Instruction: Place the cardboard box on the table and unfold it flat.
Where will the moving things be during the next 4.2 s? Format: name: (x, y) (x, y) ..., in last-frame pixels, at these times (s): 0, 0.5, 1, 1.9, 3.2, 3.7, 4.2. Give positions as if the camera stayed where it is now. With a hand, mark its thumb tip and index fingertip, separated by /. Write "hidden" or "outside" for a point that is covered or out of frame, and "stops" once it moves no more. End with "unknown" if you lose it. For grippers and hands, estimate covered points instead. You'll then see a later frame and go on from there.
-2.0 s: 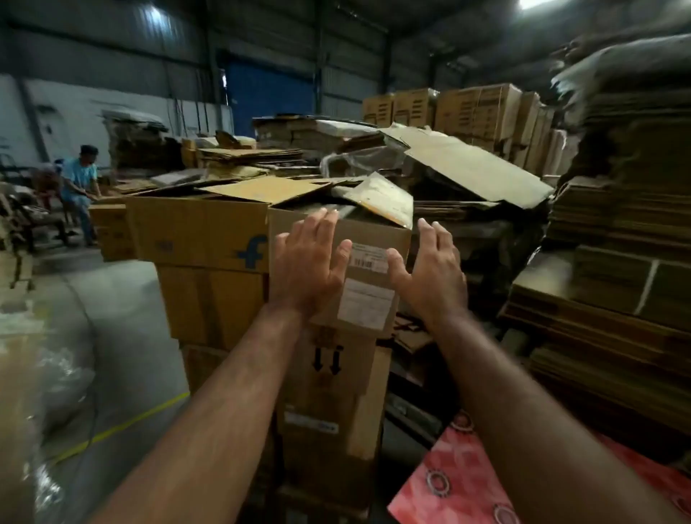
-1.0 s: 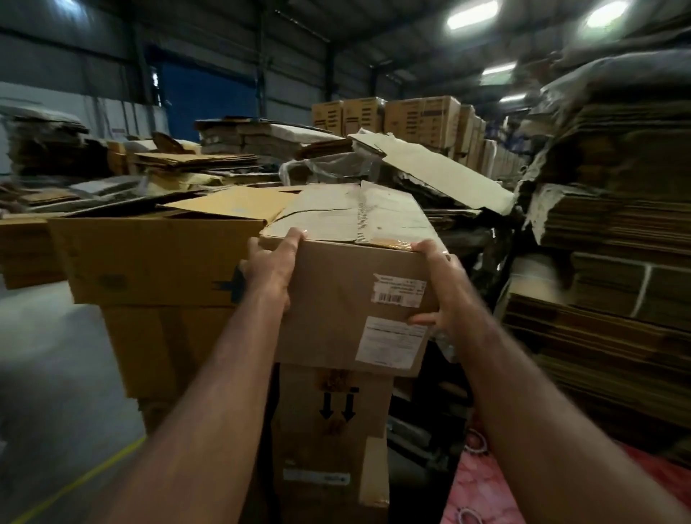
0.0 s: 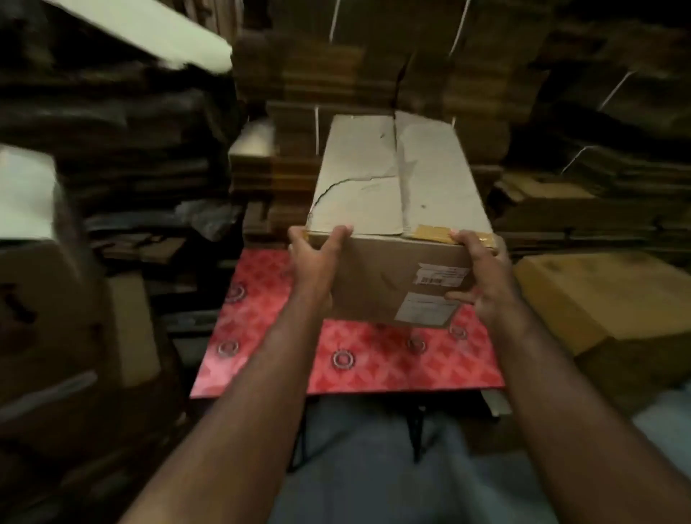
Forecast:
pale brown cardboard box with white labels: (394, 221) (420, 299) (417, 291) (408, 275) (424, 278) (420, 288) (406, 286)
left hand: (347, 223)/(316, 228) (394, 316)/(365, 319) (391, 305)/(354, 308) (377, 353)/(367, 314) (397, 331)/(377, 308) (428, 373)/(425, 362) (415, 373)/(410, 355)
right hand: (450, 232)/(470, 230) (464, 320)/(473, 311) (462, 312)/(472, 302) (388, 325)/(384, 288) (462, 318)/(474, 288) (434, 311)/(410, 271) (420, 310)/(399, 273)

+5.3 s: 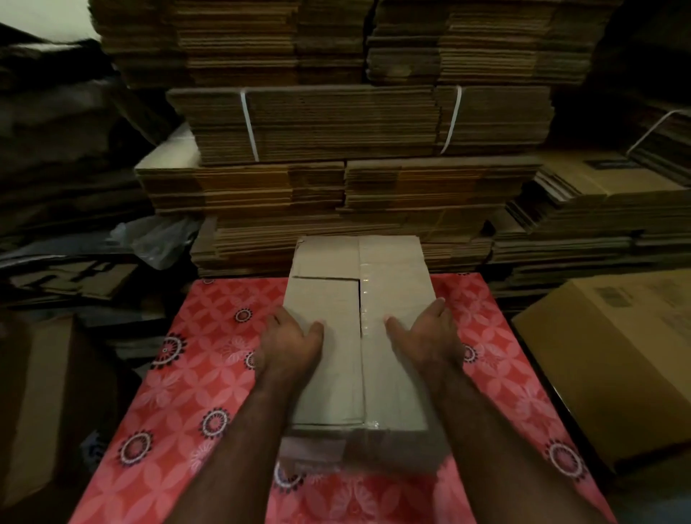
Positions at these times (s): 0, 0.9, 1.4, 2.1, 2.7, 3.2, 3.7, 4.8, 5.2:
pale brown cardboard box with white labels: (362, 351) (376, 374) (373, 381) (386, 373) (391, 366) (402, 368) (391, 370) (339, 387) (330, 402)
left hand: (318, 322)/(283, 316) (380, 307)/(355, 284) (324, 335)/(292, 305) (317, 365)/(259, 338) (337, 339)/(291, 340) (303, 308)/(290, 312) (249, 296)/(249, 311) (256, 330)/(238, 315) (234, 398)/(233, 347)
right hand: (388, 314)/(446, 296) (317, 422)/(354, 432) (382, 363)/(403, 367) (347, 344)/(355, 323) (353, 327)/(364, 323) (360, 305)/(369, 309) (365, 295)/(374, 301) (350, 327)/(371, 341) (311, 473)/(338, 422)

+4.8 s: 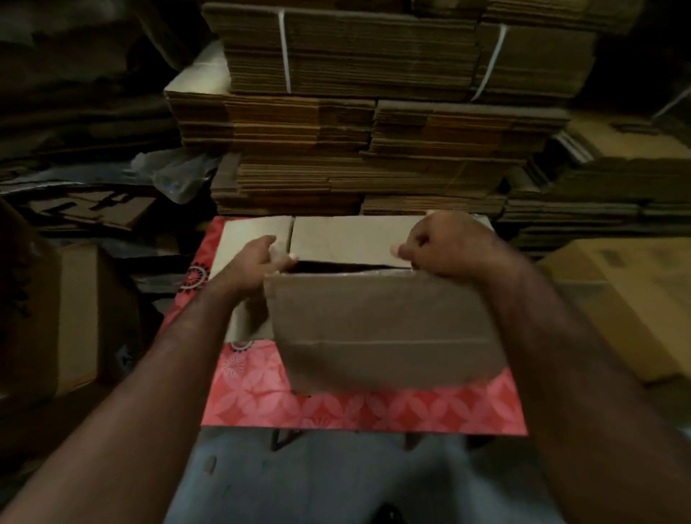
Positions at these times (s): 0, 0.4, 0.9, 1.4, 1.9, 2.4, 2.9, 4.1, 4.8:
pale brown cardboard box with white labels: (373, 303) (361, 316) (361, 319) (371, 312) (392, 311) (391, 294) (390, 302) (385, 335) (387, 291)
left hand: (297, 250)/(275, 239) (273, 309)/(272, 266) (345, 299)/(324, 255) (371, 307)/(348, 271) (376, 307)/(353, 268) (377, 303)/(352, 266) (373, 301)/(352, 270) (213, 301)/(233, 307) (289, 346)/(252, 338)
right hand: (391, 246)/(407, 261) (346, 368)/(368, 333) (385, 309)/(418, 293) (496, 327)/(511, 300) (388, 309)/(402, 263) (397, 238)/(409, 184) (395, 222)/(396, 213) (563, 318)/(572, 315) (481, 347)/(507, 344)

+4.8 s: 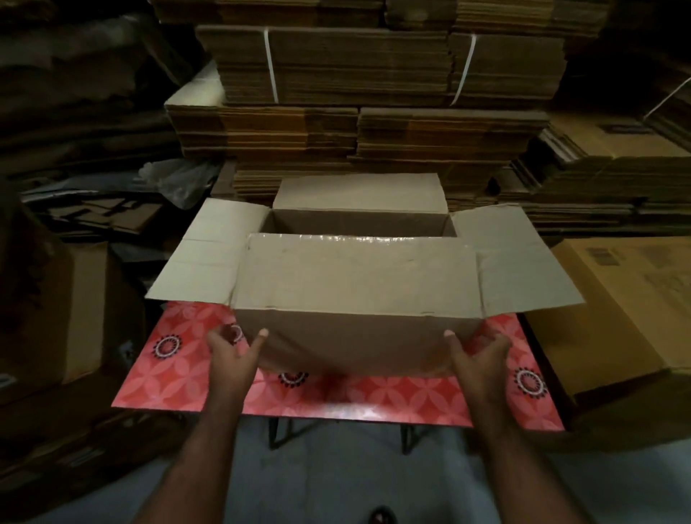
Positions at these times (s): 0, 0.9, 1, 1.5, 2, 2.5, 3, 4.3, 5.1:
pale brown cardboard box with white labels: (358, 281) (371, 294) (374, 306) (366, 297) (359, 308) (351, 325) (366, 303) (368, 302) (330, 319)
left hand: (266, 333)/(235, 326) (290, 251)/(270, 226) (295, 254)/(281, 235) (323, 276)/(298, 241) (324, 385)/(328, 318) (326, 274)/(322, 231) (349, 302)/(354, 253) (283, 309)/(233, 263) (184, 385)/(196, 366)
right hand: (445, 333)/(473, 330) (433, 263)/(458, 234) (427, 265)/(447, 244) (429, 257)/(447, 234) (391, 396)/(389, 323) (413, 247)/(434, 212) (395, 304)/(406, 249) (351, 255)/(359, 230) (290, 341)/(300, 323)

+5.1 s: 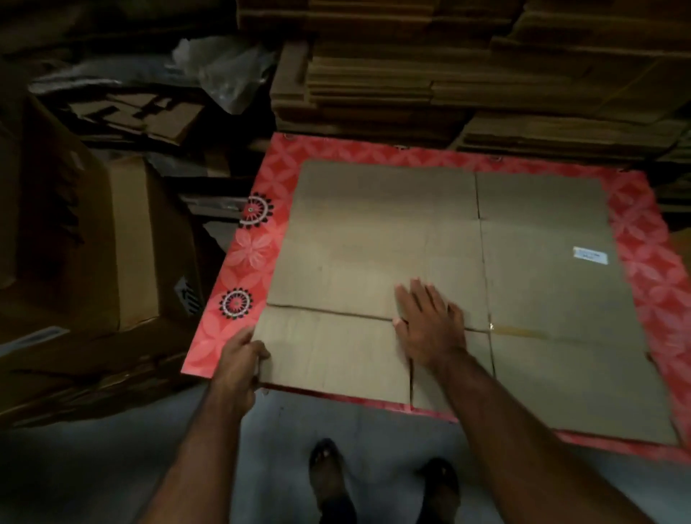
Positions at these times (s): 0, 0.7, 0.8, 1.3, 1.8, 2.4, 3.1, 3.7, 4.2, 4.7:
pale brown cardboard box with white labels: (453, 297) (440, 279) (442, 280) (458, 275) (493, 264) outside outside outside outside outside
left hand: (266, 362)/(276, 336) (280, 339)/(300, 343) (293, 337)/(303, 339) (339, 339)/(329, 340) (387, 314)/(335, 293) outside outside outside outside outside
right hand: (397, 319)/(401, 291) (415, 404)/(421, 364) (468, 388)/(505, 375) (541, 387)/(544, 391) (584, 341)/(601, 332) unknown

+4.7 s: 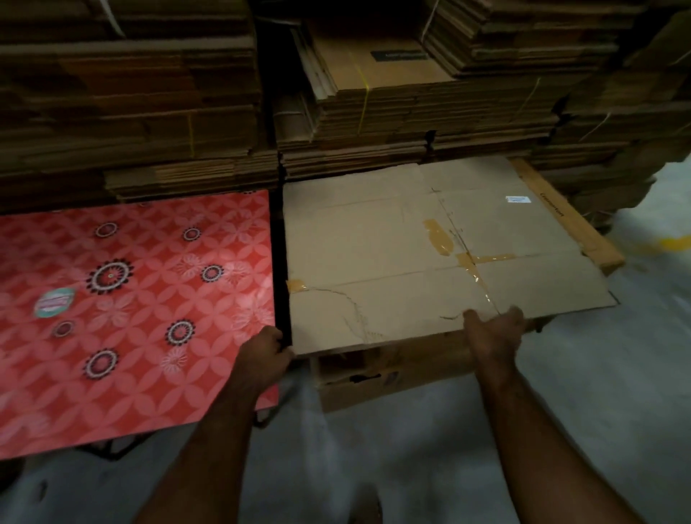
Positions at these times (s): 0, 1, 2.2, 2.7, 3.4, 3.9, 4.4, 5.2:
pale brown cardboard box with white labels: (432, 254) hidden hidden hidden (88, 325) stops
right hand: (462, 308)/(508, 310) outside unknown

